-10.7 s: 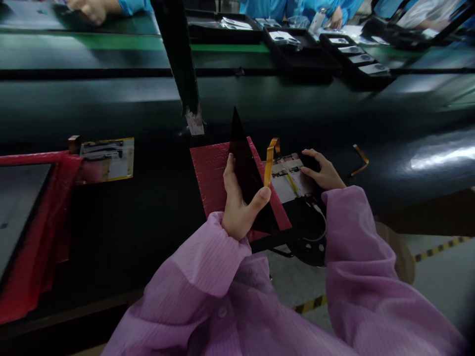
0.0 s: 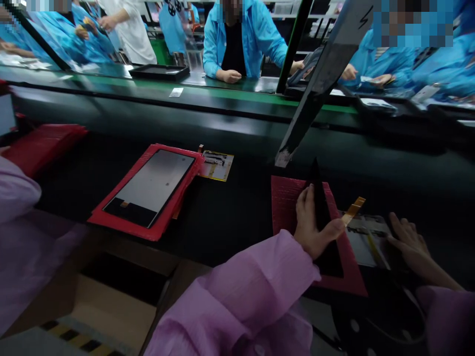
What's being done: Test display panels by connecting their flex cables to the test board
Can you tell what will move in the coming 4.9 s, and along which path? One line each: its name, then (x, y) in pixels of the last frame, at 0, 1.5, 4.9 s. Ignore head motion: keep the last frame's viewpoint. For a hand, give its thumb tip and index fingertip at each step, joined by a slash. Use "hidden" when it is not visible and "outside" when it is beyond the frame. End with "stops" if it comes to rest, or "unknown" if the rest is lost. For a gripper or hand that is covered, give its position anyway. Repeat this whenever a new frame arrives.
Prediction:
left hand: (347, 220)/(312, 186) (359, 224)/(311, 186) (326, 207)/(318, 185)

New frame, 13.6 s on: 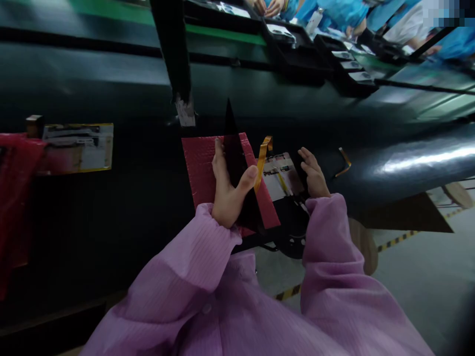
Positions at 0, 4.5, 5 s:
white power cable: (304, 208) (308, 194) (343, 182)
right hand: (300, 165)/(299, 147) (306, 207)/(323, 189) (331, 201)/(354, 186)

